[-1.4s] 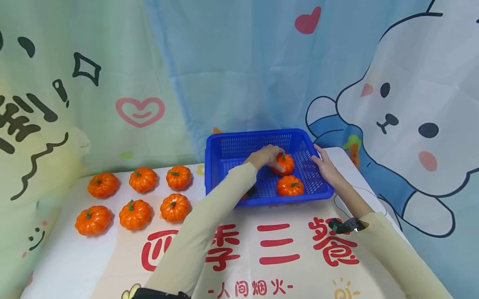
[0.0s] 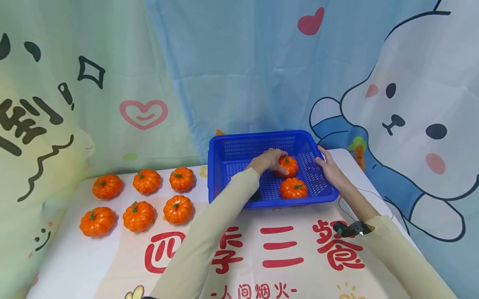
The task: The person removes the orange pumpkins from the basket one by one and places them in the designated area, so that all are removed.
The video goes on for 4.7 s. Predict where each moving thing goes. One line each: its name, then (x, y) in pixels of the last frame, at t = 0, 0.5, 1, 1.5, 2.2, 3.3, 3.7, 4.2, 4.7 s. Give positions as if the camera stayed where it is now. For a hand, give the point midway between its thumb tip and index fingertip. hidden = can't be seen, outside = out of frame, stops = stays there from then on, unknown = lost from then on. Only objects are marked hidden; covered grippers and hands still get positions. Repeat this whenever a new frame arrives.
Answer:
small orange pumpkin: (287, 167) (288, 166) (273, 156) (242, 194) (192, 249) (83, 261) stops
left hand: (292, 162) (294, 163) (281, 151) (250, 189) (200, 243) (91, 258) (93, 259) (98, 245) (151, 252)

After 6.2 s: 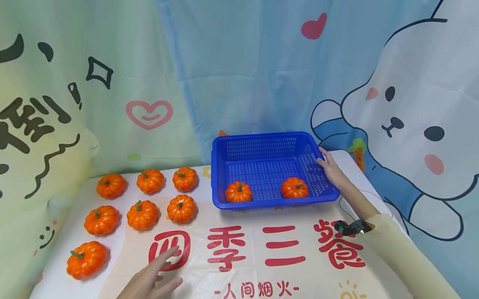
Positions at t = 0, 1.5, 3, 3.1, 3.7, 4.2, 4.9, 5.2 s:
small orange pumpkin: (238, 193) (239, 193) (194, 206) (184, 219) (140, 245) (137, 249) stops
left hand: (191, 260) (246, 189) (203, 203) (193, 215) (154, 236) (148, 242) (150, 233) (171, 236)

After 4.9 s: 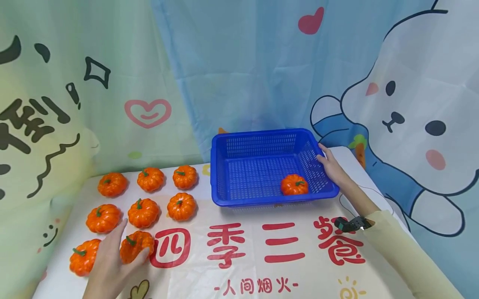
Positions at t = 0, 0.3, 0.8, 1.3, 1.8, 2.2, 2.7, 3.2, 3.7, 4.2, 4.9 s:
small orange pumpkin: (294, 185) (294, 185) (294, 185) (294, 185) (294, 185) (294, 185) (294, 185) (294, 185) (297, 186) (290, 157) (195, 233)
left hand: (150, 232) (171, 234) (187, 235) (218, 227) (254, 187) (276, 161) (290, 141) (302, 163) (305, 184) (294, 158) (205, 226)

